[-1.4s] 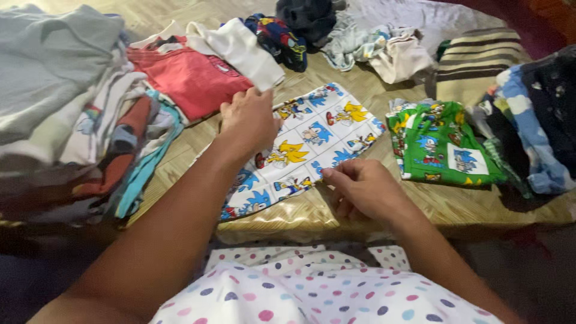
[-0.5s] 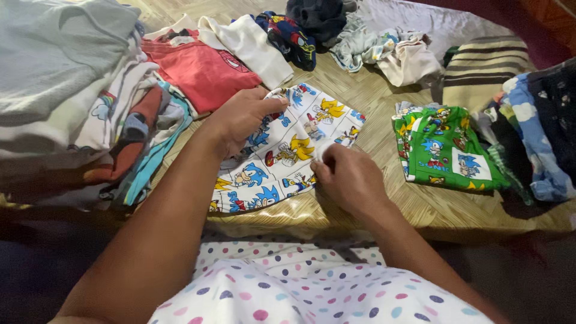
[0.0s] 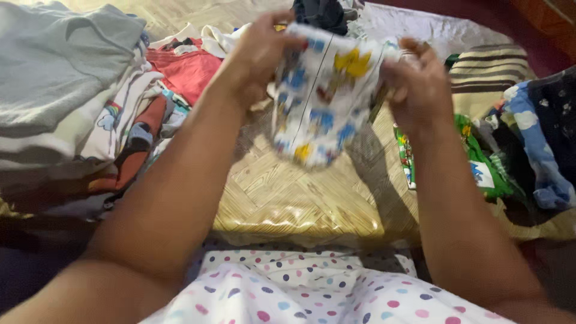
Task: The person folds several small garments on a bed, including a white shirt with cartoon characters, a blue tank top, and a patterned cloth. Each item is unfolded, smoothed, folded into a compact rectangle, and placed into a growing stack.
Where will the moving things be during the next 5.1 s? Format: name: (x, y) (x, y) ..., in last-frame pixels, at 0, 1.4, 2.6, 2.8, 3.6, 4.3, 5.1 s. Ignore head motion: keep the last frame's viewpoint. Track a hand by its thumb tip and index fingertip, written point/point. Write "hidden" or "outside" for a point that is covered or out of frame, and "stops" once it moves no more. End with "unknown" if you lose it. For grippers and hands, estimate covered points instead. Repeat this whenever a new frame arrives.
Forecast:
white Sonic cartoon-print garment: (326, 95) (315, 152) (342, 150) (401, 147) (443, 132) (391, 181) (381, 179)
left hand: (305, 39)/(310, 31) (311, 159)/(317, 123) (327, 140)/(309, 127) (373, 139)/(359, 110) (412, 137)/(408, 98) (352, 182)/(359, 169) (349, 140)/(341, 134)
right hand: (390, 60)/(401, 38) (303, 121)/(305, 94) (353, 143)/(363, 138) (418, 139)/(426, 128) (465, 130)/(476, 107) (426, 176)/(432, 155) (411, 171)/(388, 166)

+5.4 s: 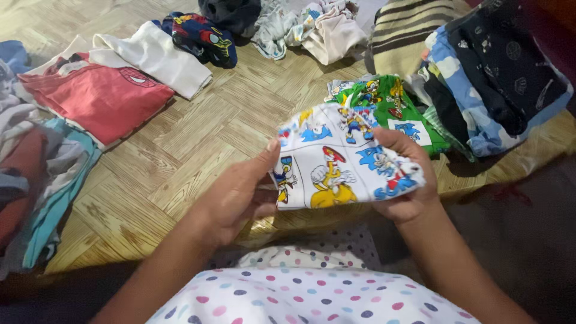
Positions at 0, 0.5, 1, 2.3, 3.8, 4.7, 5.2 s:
white Sonic cartoon-print garment: (342, 157) (379, 124) (380, 107) (353, 134) stops
navy Among Us tank top: (200, 38) (200, 38) (200, 38) (200, 38) (264, 127) (263, 181) (249, 94)
left hand: (272, 146)/(294, 169) (335, 128)/(335, 100) (358, 118)/(347, 105) (270, 145)/(245, 96) (232, 140)/(227, 137) (187, 138)/(179, 123) (164, 1)/(159, 9)
right hand: (380, 133)/(344, 129) (393, 133)/(384, 126) (411, 111)/(410, 80) (234, 74)/(232, 63) (302, 131)/(309, 114) (302, 140)/(311, 131) (305, 91)/(298, 73)

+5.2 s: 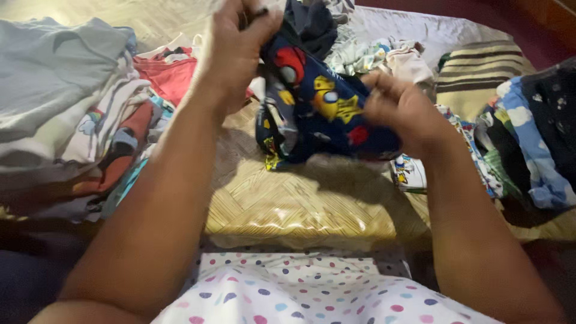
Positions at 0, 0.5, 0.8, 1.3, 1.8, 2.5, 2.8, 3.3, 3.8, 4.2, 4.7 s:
navy Among Us tank top: (320, 103) (303, 172) (304, 165) (308, 151) (314, 157) (295, 173) (304, 169) (300, 138) (299, 136) (296, 121) outside
right hand: (372, 108)/(364, 93) (376, 163)/(380, 157) (361, 133)/(368, 135) (269, 193)/(261, 151) (263, 192)/(259, 147) (315, 87)/(326, 88) (333, 81)/(337, 84) (363, 147)/(368, 142) (373, 183)/(376, 177) (390, 163)/(392, 155) outside

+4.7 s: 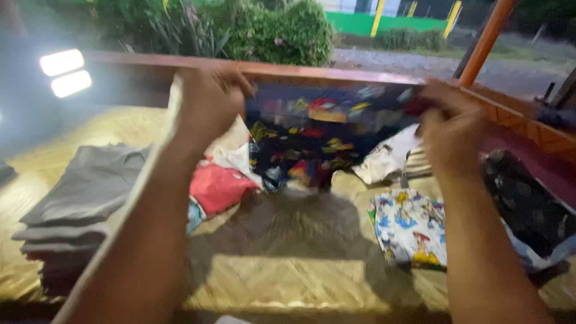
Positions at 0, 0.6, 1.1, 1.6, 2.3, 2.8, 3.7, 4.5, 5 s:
navy Among Us tank top: (320, 126) (325, 147) (293, 212) (290, 251) (299, 244) (297, 243) (294, 179) (297, 229) (301, 226)
left hand: (235, 89)/(250, 81) (253, 67)/(261, 62) (225, 209)/(222, 216) (276, 222)/(280, 218) (279, 229)/(264, 204) (249, 222)/(231, 219) (241, 171)/(244, 157) (279, 189)/(284, 200) (294, 185)/(291, 186)
right hand: (414, 119)/(399, 109) (427, 80)/(413, 75) (383, 259)/(372, 255) (306, 230)/(309, 210) (340, 213)/(345, 204) (345, 224)/(362, 227) (368, 178)/(366, 166) (317, 190)/(321, 193) (311, 193)/(311, 183)

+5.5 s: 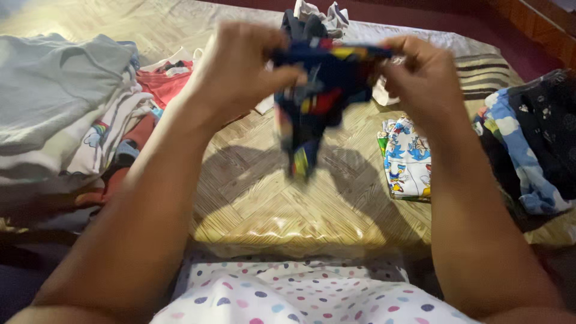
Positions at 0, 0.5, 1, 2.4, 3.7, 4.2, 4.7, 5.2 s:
navy Among Us tank top: (320, 90) (322, 171) (326, 171) (321, 167) (407, 141) (449, 129) (427, 128) (432, 147)
white shorts with teal and orange pattern: (345, 64) (345, 64) (345, 64) (345, 64) (345, 64) (345, 64) (345, 64) (336, 72)
left hand: (300, 77)/(288, 63) (310, 225)/(315, 213) (289, 146)/(293, 139) (327, 169)/(340, 154) (366, 112)/(360, 102) (424, 145)/(429, 113) (396, 133)/(400, 134) (331, 103)/(320, 108)
right hand: (377, 63)/(376, 56) (382, 190)/(372, 182) (302, 201)/(297, 165) (301, 207)/(298, 184) (421, 160)/(427, 150) (447, 138)/(464, 116) (418, 142)/(427, 130) (391, 136)/(392, 125)

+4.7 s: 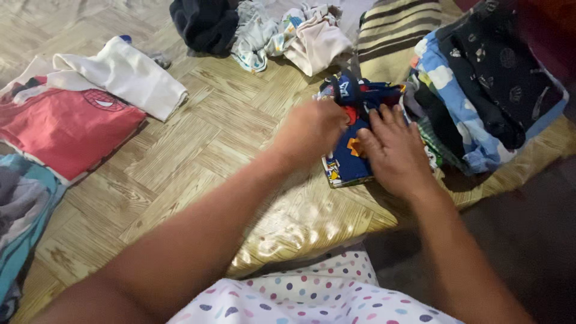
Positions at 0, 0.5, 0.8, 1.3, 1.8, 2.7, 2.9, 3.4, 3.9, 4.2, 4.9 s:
navy Among Us tank top: (364, 126) (374, 151) stops
white shorts with teal and orange pattern: (255, 38) (251, 59) (208, 196) (229, 185) (165, 176) (192, 174) (188, 148) (265, 165) (206, 242) (174, 178) (201, 175)
left hand: (339, 123)/(345, 122) (259, 95)/(250, 101) (168, 219)/(163, 223) (205, 115)/(196, 88) (180, 226)/(155, 208) (162, 153)/(171, 156) (79, 91)/(146, 102) (216, 181)/(246, 157) (185, 247)/(178, 219) (130, 174)/(120, 166) (63, 94)/(44, 88)
right hand: (364, 130)/(375, 110) (325, 140)/(326, 123) (283, 137)/(285, 120) (254, 127)/(266, 113) (277, 187)/(279, 168) (273, 157)/(269, 143) (263, 171)/(258, 149) (321, 124)/(281, 104) (278, 200)/(271, 207) (261, 134)/(275, 149) (304, 68)/(310, 78)

